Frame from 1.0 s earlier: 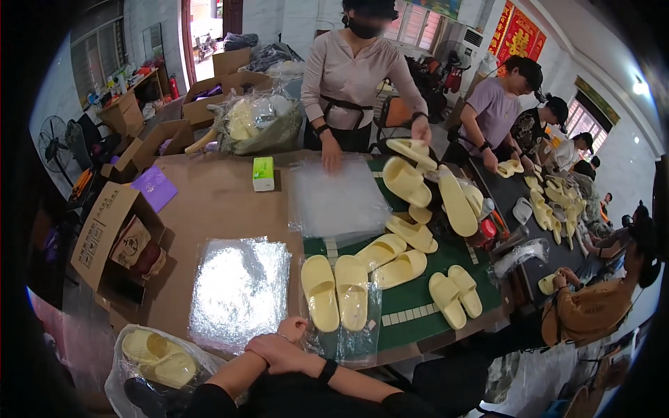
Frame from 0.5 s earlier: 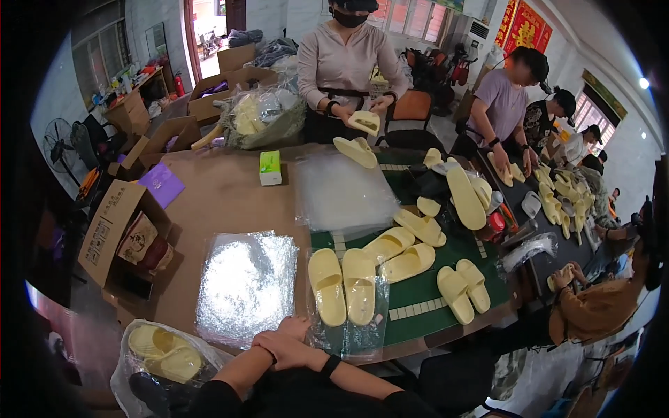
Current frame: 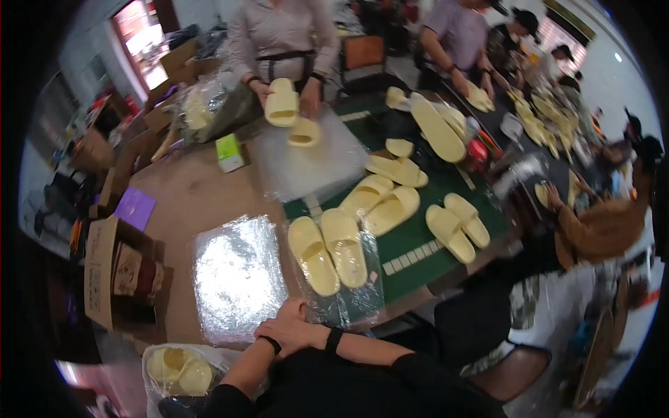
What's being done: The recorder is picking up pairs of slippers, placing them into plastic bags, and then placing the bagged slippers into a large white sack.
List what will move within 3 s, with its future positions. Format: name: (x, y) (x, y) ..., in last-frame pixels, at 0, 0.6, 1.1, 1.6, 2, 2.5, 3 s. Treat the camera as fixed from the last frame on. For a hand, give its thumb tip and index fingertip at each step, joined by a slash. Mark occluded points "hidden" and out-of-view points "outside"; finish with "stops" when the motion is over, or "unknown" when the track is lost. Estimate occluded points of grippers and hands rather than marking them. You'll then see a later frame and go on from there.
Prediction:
pair of pale yellow slippers: (457, 226) (456, 229) (426, 259) (409, 258) (321, 295) (335, 299) (334, 299)
clear plastic bag: (240, 278) (240, 278) (236, 277) (226, 284) (227, 290) (232, 285) (240, 277)
left hand: (303, 308)/(304, 304) (269, 317)/(251, 297) (287, 322)/(268, 297) (286, 304)/(270, 282) (271, 319)/(268, 295) (269, 298)/(268, 296) (277, 293)/(277, 292)
right hand: (277, 356)/(259, 334) (460, 242)/(475, 229) (433, 259)/(439, 255) (415, 260)/(417, 248) (342, 288)/(346, 271) (358, 297)/(352, 283) (354, 305)/(347, 289)

